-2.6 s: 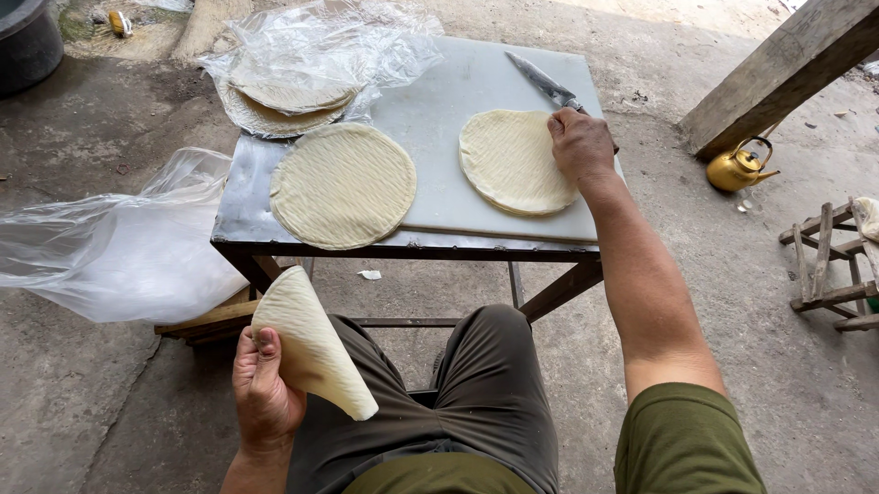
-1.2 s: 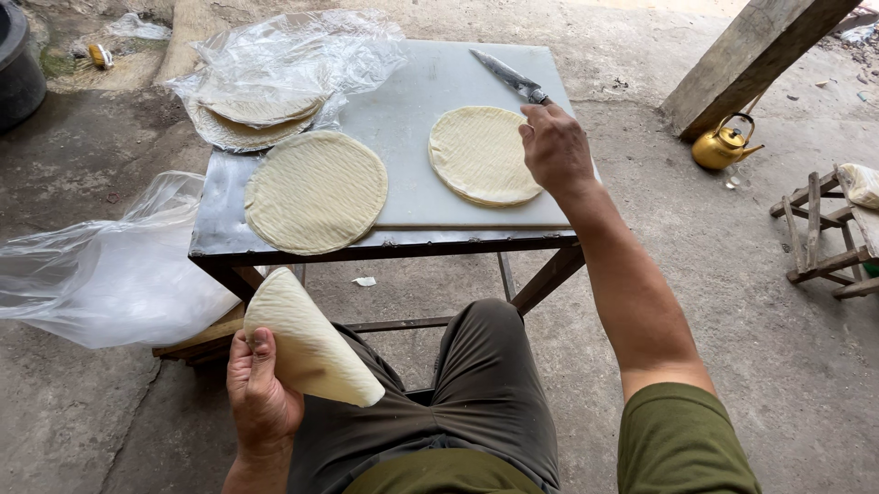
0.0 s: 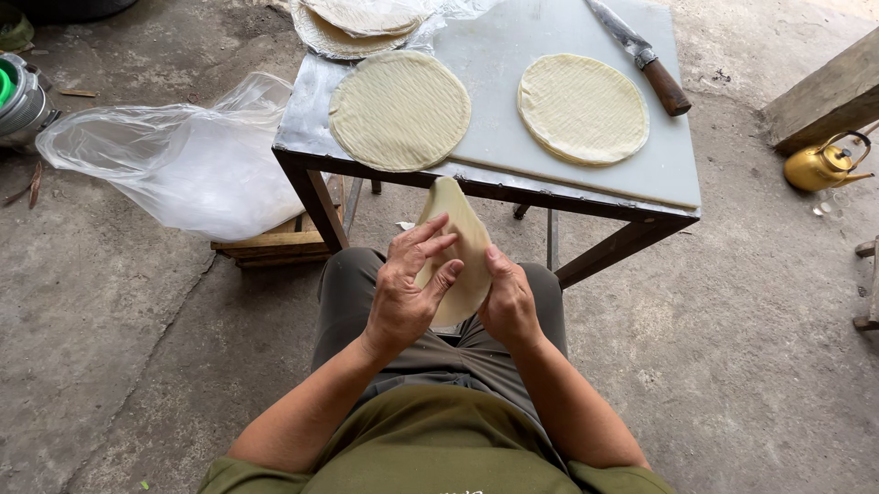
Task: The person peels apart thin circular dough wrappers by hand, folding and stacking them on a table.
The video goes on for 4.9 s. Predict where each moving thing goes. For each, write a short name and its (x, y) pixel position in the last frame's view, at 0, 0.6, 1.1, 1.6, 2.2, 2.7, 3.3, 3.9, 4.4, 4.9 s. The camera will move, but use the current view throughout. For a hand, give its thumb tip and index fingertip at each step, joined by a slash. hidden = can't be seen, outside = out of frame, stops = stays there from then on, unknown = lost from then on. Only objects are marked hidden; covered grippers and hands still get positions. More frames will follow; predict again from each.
thin round dough wrapper: (455, 251) (468, 254) (478, 266) (484, 278) (472, 279) (472, 277) (483, 269) (474, 297) (472, 295) (461, 310)
left hand: (462, 270)/(454, 237) (473, 292)/(469, 274) (466, 277)/(474, 278) (471, 273)/(480, 270) (477, 272)/(476, 267) (474, 269)/(473, 268) (481, 279)/(483, 271) (474, 289)/(472, 291) (482, 297)/(472, 291) (475, 290)/(463, 292)
right hand: (495, 247)/(459, 236) (524, 234)/(462, 231) (486, 265)/(487, 263) (489, 282)/(486, 267) (503, 282)/(485, 277) (491, 286)/(473, 275) (489, 288)/(473, 285) (484, 291)/(476, 294) (479, 294)/(473, 299) (485, 285)/(475, 285)

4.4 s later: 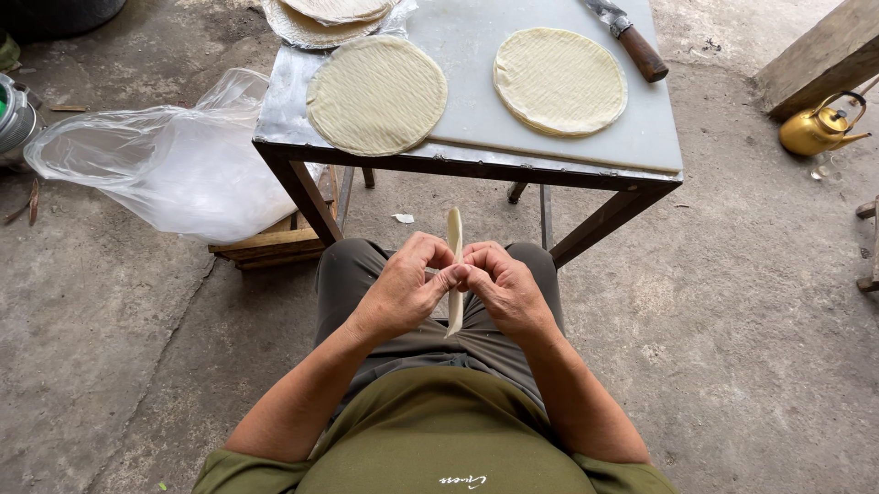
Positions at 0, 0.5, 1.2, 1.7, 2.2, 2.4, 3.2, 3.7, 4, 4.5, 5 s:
thin round dough wrapper: (455, 270) (445, 286) (448, 286) (449, 279) (448, 282) (447, 287) (443, 281) (441, 279) (435, 266) (446, 261) (439, 259)
left hand: (463, 270)/(455, 267) (457, 265)/(446, 268) (457, 267)/(451, 258) (446, 256)/(446, 255) (446, 259)/(444, 259) (451, 262)/(444, 262) (446, 259)/(441, 257) (440, 251)/(438, 257) (442, 248)/(441, 248) (444, 249)/(440, 240) (451, 250)/(450, 237)
right hand: (462, 269)/(458, 275) (467, 260)/(459, 262) (459, 266)/(457, 264) (458, 259)/(459, 258) (460, 258)/(453, 259) (453, 266)/(450, 267) (459, 257)/(451, 255) (462, 256)/(454, 258) (461, 253)/(455, 245) (458, 258)/(455, 254) (458, 252)/(462, 235)

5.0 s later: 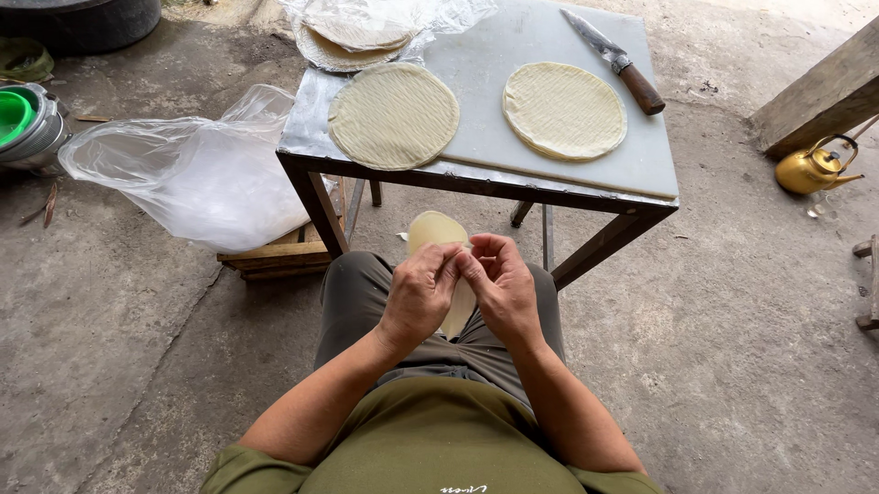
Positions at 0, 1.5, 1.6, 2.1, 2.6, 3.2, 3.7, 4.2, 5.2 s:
thin round dough wrapper: (448, 268) (452, 266) (441, 251) (460, 262) (451, 227) (447, 183) (442, 197) (432, 206) (437, 167)
thin round dough wrapper: hidden (484, 266) (478, 262) (471, 263) (484, 213) (508, 184) (479, 206) (484, 207) (520, 161)
left hand: (459, 259)/(459, 247) (444, 235)/(448, 239) (451, 239)/(451, 242) (461, 242)/(456, 229) (440, 206)/(446, 206) (449, 166)/(448, 165) (460, 171)/(456, 162) (432, 148)/(436, 163) (408, 128)/(419, 143)
right hand: (466, 261)/(470, 246) (506, 241)/(496, 242) (504, 243)/(493, 237) (470, 241)/(465, 241) (494, 213)/(484, 207) (504, 179)/(510, 163) (479, 181)/(486, 170) (491, 169)/(492, 170) (535, 112)/(533, 119)

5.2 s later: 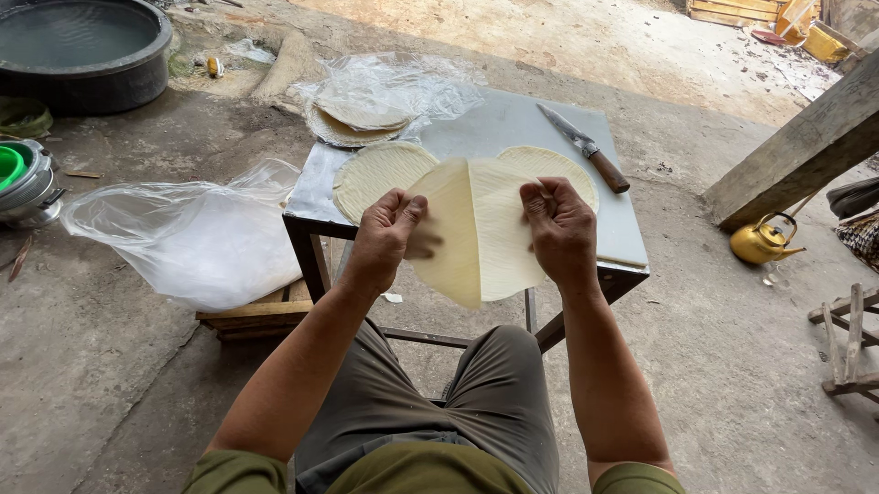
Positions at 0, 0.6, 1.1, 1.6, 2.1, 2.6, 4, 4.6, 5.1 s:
thin round dough wrapper: (439, 231) (436, 194) (417, 187) (422, 186) (422, 188) (420, 186) (548, 171) (578, 143) (541, 180)
thin round dough wrapper: (514, 228) (530, 179) (541, 183) (540, 182) (541, 184) (540, 182) hidden hidden hidden
left hand: (416, 196)/(424, 209) (388, 170)/(396, 178) (365, 166)/(377, 174) (377, 162)/(382, 170) (376, 166)/(379, 171) (377, 159)/(382, 166) (510, 164)/(502, 175) (537, 104)/(532, 127) (504, 167)/(498, 152)
right hand: (527, 188)/(524, 193) (560, 146)/(560, 153) (578, 159)/(581, 167) (570, 155)/(581, 160) (588, 193)/(593, 168) (565, 189)/(596, 163) (575, 198)/(574, 190) (641, 114)/(640, 111) (580, 167)/(591, 151)

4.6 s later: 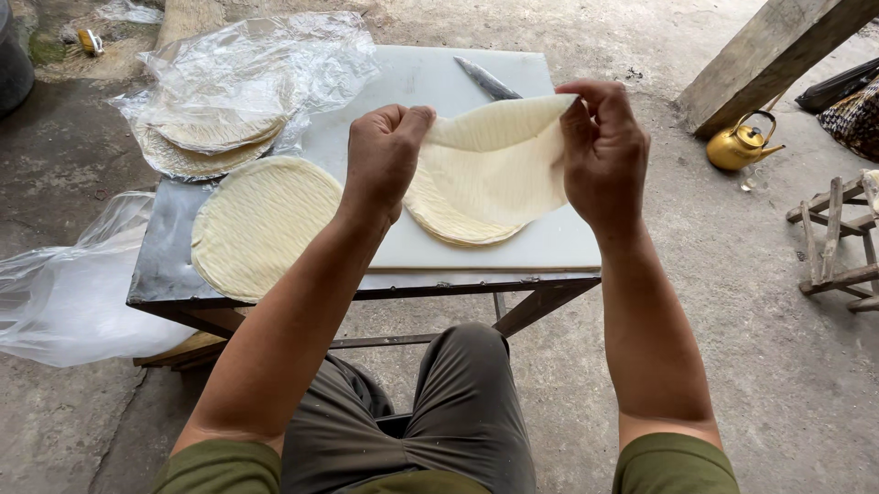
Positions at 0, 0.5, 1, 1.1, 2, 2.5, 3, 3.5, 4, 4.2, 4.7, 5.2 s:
thin round dough wrapper: (489, 158) (466, 190) (468, 184) (468, 185) (457, 203) stops
stack of round dough wrappers: (266, 226) (266, 226) (266, 226) (266, 226) (266, 226) (251, 244) (267, 351) (275, 385) (318, 408) (320, 413) (303, 410) (321, 431)
left hand: (426, 108)/(429, 138) (415, 181)/(406, 160) (419, 182)/(405, 167) (419, 184)/(405, 167) (210, 287)/(195, 276) (160, 373)/(203, 338) (232, 428)/(241, 413) (269, 447)/(273, 430) (288, 460)/(290, 447) (276, 455)/(285, 438) (272, 439)/(272, 446) (281, 430)/(273, 405)
right hand: (569, 107)/(567, 101) (514, 163)/(524, 139) (514, 164)/(523, 150) (515, 164)/(524, 150) (357, 286)/(362, 230) (260, 301)/(246, 280) (251, 472)/(233, 438) (275, 448)/(277, 429) (313, 419)/(318, 399) (313, 422)/(319, 413) (311, 436)/(316, 405) (303, 431)/(307, 417)

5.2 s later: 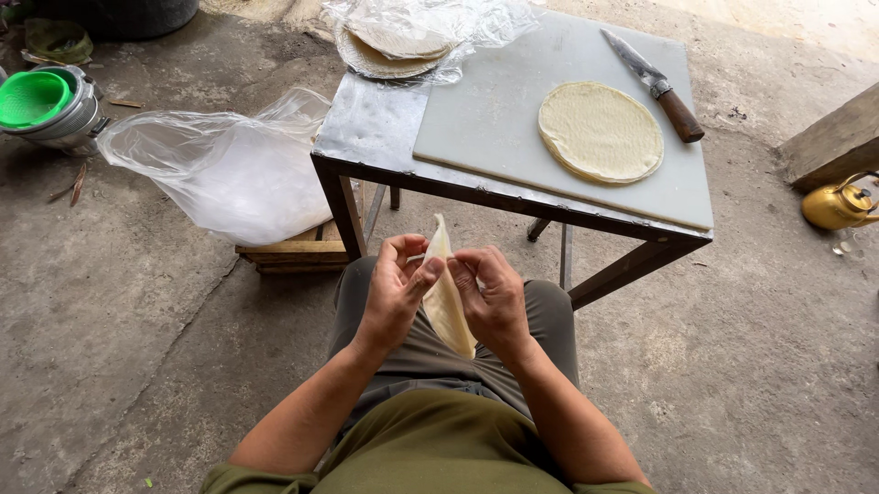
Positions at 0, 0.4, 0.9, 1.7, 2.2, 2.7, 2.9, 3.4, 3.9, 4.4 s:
stack of round dough wrappers: (444, 288) (439, 256) (448, 235) (435, 244) (378, 220) (358, 228) (351, 226) (361, 231) (363, 233) (369, 237)
thin round dough wrapper: hidden (473, 236) (466, 238) (504, 236) (527, 195) (591, 130) (592, 130) (573, 88) (589, 129) (589, 131)
left hand: (434, 261)/(423, 246) (436, 233)/(425, 248) (464, 223)/(450, 210) (399, 208)/(395, 232) (311, 196)/(313, 217) (305, 201)/(309, 222) (312, 203)/(315, 222) (322, 204)/(324, 222) (324, 206)/(326, 226) (328, 208)/(332, 230)
right hand: (452, 265)/(453, 259) (466, 246)/(476, 224) (467, 224)/(473, 215) (534, 183)/(530, 181) (585, 143)/(585, 149) (639, 76)/(637, 90) (647, 92)/(648, 103) (619, 14)/(614, 21) (639, 96)/(644, 100) (632, 101)/(643, 99)

